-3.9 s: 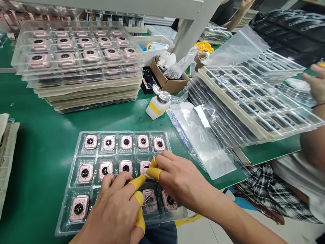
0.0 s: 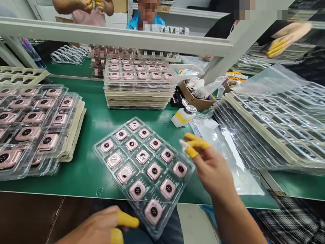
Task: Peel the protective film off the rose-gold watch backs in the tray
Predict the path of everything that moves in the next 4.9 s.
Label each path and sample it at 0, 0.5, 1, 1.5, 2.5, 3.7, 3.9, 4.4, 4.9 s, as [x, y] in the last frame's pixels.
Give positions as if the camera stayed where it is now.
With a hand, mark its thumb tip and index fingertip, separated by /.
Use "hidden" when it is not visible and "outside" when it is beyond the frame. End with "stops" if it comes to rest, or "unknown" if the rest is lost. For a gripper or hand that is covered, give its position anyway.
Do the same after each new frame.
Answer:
small white wipe: [184, 145] [192, 189] [158, 175] [170, 177] [173, 178] [137, 172] [137, 169] [121, 168] [109, 160]
transparent film sheet: hidden [172, 226] [158, 210] [157, 209] hidden hidden hidden [122, 188] [112, 186]
right hand: [189, 150]/[187, 149] [198, 194]/[194, 195] [166, 176]/[165, 184] [177, 179]/[172, 180] [186, 183]/[178, 189] [142, 169]/[142, 177] [141, 169]/[141, 176] [123, 166]/[124, 173] [113, 157]/[116, 164]

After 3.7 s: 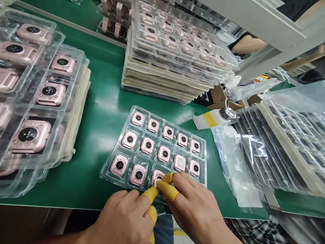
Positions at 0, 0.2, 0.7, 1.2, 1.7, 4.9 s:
small white wipe: [157, 183] [158, 179] [139, 178] [122, 165] [136, 137] [160, 155]
transparent film sheet: hidden hidden [140, 205] [127, 204] [124, 201] hidden
left hand: [152, 221]/[140, 227] [151, 219]/[140, 227] [119, 214]/[120, 225] [105, 209]/[104, 223] [102, 208]/[104, 216] unknown
right hand: [168, 183]/[163, 189] [167, 183]/[163, 188] [144, 178]/[142, 184] [131, 164]/[131, 171] [140, 138]/[137, 139] [173, 156]/[167, 164]

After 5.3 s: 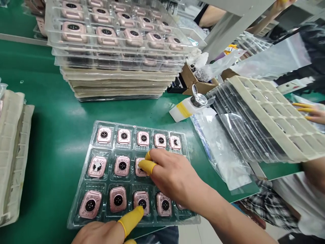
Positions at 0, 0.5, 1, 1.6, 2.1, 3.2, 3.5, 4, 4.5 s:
small white wipe: [140, 166] [152, 168] [165, 169] [163, 171] [184, 164] hidden hidden hidden hidden
right hand: [152, 163]/[149, 172] [152, 169]/[152, 179] [176, 170]/[173, 179] [171, 176]/[175, 183] [195, 167]/[189, 174] [186, 143]/[186, 149] [187, 144]/[189, 151] [168, 141]/[170, 146] [157, 134]/[157, 138]

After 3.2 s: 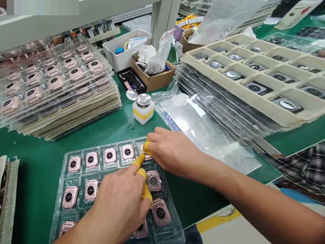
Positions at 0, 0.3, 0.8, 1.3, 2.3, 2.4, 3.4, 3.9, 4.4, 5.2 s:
small white wipe: hidden hidden hidden hidden hidden hidden [76, 160] [156, 144] [157, 151] [157, 151]
left hand: [135, 186]/[137, 192] [134, 192]/[137, 198] [121, 193]/[122, 196] [119, 198]/[119, 201] [80, 200]/[83, 206] [80, 200]/[84, 206] [61, 216]/[61, 223] outside unknown
right hand: [149, 148]/[151, 155] [150, 150]/[154, 156] [131, 152]/[135, 157] [117, 150]/[121, 153] [95, 158]/[99, 161] [94, 160]/[99, 163] [79, 162]/[83, 164] [161, 144]/[159, 141] [175, 207]/[165, 196] outside

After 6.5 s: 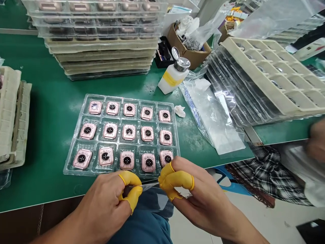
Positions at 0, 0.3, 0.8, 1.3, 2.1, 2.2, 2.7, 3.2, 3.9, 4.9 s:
transparent film sheet: [151, 195] [151, 192] [157, 190] [159, 189] [161, 189] [161, 189] [160, 185] [165, 187] [175, 189] [185, 179]
left hand: [131, 187]/[139, 193] [131, 186]/[140, 192] [135, 186]/[143, 190] [140, 188]/[142, 193] [141, 187]/[143, 195] [141, 186]/[142, 196] [143, 188]/[144, 194] [146, 191]/[152, 192] [154, 185]/[164, 191] [165, 185]/[170, 186]
right hand: [170, 184]/[167, 194] [167, 182]/[164, 189] [169, 167]/[172, 170] [163, 158]/[157, 161] [159, 159]/[158, 162] [158, 159]/[157, 162] [150, 157]/[154, 161] [164, 185]/[158, 172] [182, 181]/[182, 188] [180, 153]/[177, 158]

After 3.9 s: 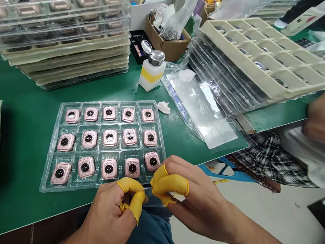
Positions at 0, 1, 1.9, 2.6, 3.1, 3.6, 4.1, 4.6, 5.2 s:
transparent film sheet: [154, 198] [168, 184] [170, 183] [170, 182] [166, 186] [163, 188] [133, 199] [131, 210] [120, 218]
left hand: [135, 195]/[145, 201] [147, 193]/[154, 192] [148, 192]/[153, 192] [149, 190]/[154, 196] [148, 194]/[154, 195] [143, 199]/[149, 206] [104, 212]/[112, 212] [101, 208]/[116, 217] [96, 212]/[103, 229]
right hand: [161, 189]/[158, 197] [163, 155]/[158, 162] [163, 156]/[158, 161] [161, 157]/[157, 162] [156, 160]/[155, 160] [157, 154]/[156, 160] [169, 166]/[160, 158] [167, 168]/[160, 158] [118, 206]/[107, 213]

